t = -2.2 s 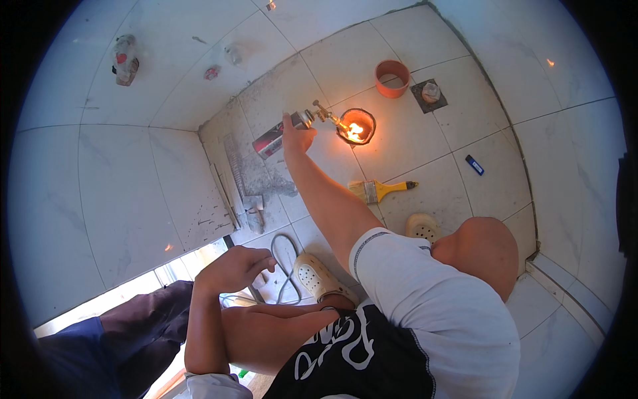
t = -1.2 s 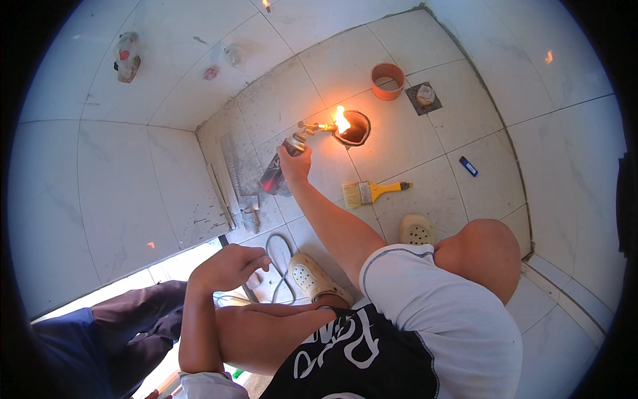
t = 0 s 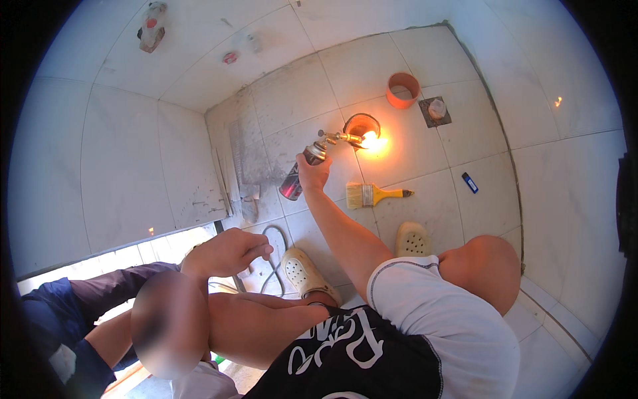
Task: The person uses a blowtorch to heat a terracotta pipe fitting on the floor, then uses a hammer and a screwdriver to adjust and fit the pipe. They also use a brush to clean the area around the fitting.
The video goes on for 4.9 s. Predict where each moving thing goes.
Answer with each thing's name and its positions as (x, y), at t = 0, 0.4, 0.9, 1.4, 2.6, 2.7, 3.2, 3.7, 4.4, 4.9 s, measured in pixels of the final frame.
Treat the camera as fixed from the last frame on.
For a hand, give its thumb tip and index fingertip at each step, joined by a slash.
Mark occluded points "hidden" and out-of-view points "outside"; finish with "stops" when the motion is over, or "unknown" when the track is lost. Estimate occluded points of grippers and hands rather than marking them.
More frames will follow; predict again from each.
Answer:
gas canister blowtorch: (304, 168) (327, 159) (315, 165) (325, 164) (325, 158) (324, 159) (317, 166) (326, 175) (332, 187) (330, 190)
left hand: (269, 249)/(265, 257) (254, 220)/(253, 229) (243, 229)/(245, 241) (249, 234)/(250, 245) (250, 239)/(249, 249) (251, 240)/(249, 249) (250, 240)/(249, 250) (255, 241)/(254, 250) stops
right hand: (299, 155)/(318, 155) (319, 143)/(337, 141) (309, 147)/(327, 148) (317, 148)/(336, 149) (313, 144)/(335, 141) (311, 144)/(332, 142) (308, 148)/(328, 147) (322, 154)/(336, 156) (351, 171)/(341, 168) (351, 175)/(340, 171)

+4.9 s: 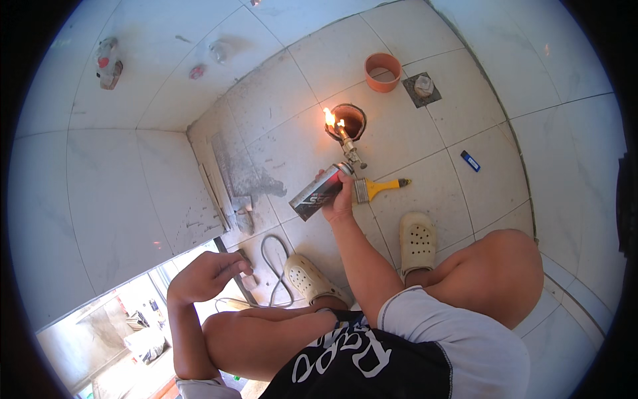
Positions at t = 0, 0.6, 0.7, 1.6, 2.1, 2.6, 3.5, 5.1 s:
gas canister blowtorch: (322, 191) (313, 184) (312, 182) (308, 186) (309, 187) (310, 186) (318, 175) (320, 159)
right hand: (342, 172)/(331, 169) (309, 167)/(321, 164) (303, 166)/(320, 164) (292, 177)/(318, 171) (293, 179)/(320, 173) (295, 179)/(322, 174) (304, 165)/(331, 162) (305, 155)/(329, 147)

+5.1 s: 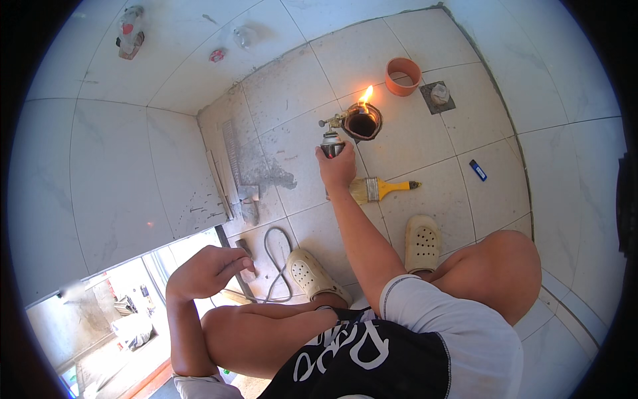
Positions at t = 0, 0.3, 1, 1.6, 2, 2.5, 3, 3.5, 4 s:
gas canister blowtorch: (332, 156) (332, 160) (328, 166) (327, 164) (326, 164) (320, 173) (319, 174) (316, 179) (318, 184)
right hand: (317, 150)/(342, 144) (317, 151)/(342, 146) (342, 149)/(346, 149) (343, 150)/(344, 151) (342, 150)/(342, 151) (334, 158)/(335, 159) (331, 159)/(334, 160) (320, 161)/(336, 164) (308, 168)/(335, 171)

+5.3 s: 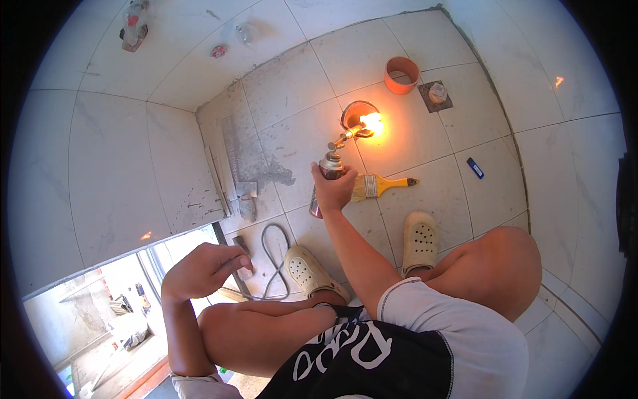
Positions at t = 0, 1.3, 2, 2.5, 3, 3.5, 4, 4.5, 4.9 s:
gas canister blowtorch: (326, 180) (343, 164) (359, 163) (362, 163) (364, 164) (408, 160) (370, 179) (364, 179) (362, 179)
left hand: (245, 260)/(247, 267) (256, 274)/(252, 273) (254, 278)/(252, 276) (255, 284)/(255, 282) (254, 286)/(253, 282) (261, 262)/(262, 262) (249, 241)/(249, 251) stops
right hand: (314, 166)/(341, 170) (331, 149)/(359, 152) (354, 141)/(368, 143) (373, 143)/(371, 144) (371, 143)/(371, 147) (400, 141)/(403, 143) (383, 157)/(374, 162) (378, 157)/(367, 160) (375, 157)/(365, 161)

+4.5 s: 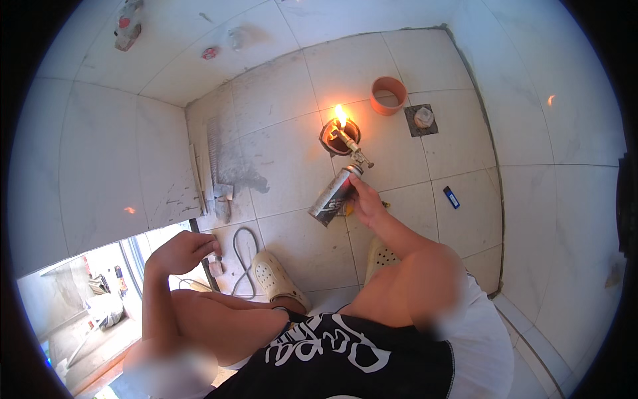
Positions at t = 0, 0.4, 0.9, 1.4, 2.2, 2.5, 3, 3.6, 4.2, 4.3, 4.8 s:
gas canister blowtorch: (337, 195) (335, 194) (334, 192) (343, 197) (354, 211) (353, 213) (342, 205) (335, 156) (328, 203) stops
right hand: (353, 175)/(343, 177) (350, 175)/(341, 177) (349, 172)/(340, 176) (354, 176)/(347, 182) (360, 192)/(362, 192) (358, 194)/(361, 193) (343, 202)/(353, 186) (315, 161)/(349, 149) (310, 198)/(336, 190) stops

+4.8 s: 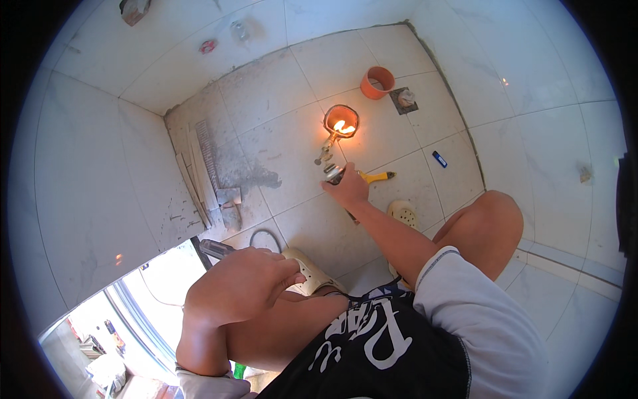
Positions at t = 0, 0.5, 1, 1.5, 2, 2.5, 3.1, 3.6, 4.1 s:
gas canister blowtorch: (341, 187) (339, 186) (338, 186) (339, 186) (335, 185) (344, 187) (337, 176) (350, 155) (423, 105)
left hand: (288, 288)/(292, 280) (290, 288)/(291, 283) (289, 289)/(291, 283) (289, 288)/(291, 282) (290, 288)/(292, 283) (291, 288)/(294, 284) (294, 288)/(297, 282) (305, 281)/(304, 273) (319, 240)/(314, 241)
right hand: (322, 185)/(344, 174) (320, 184)/(343, 174) (319, 184)/(342, 174) (319, 184)/(342, 174) (318, 183)/(340, 174) (324, 182)/(348, 175) (317, 172)/(341, 164) (330, 153)/(350, 138) (415, 108)/(417, 91)

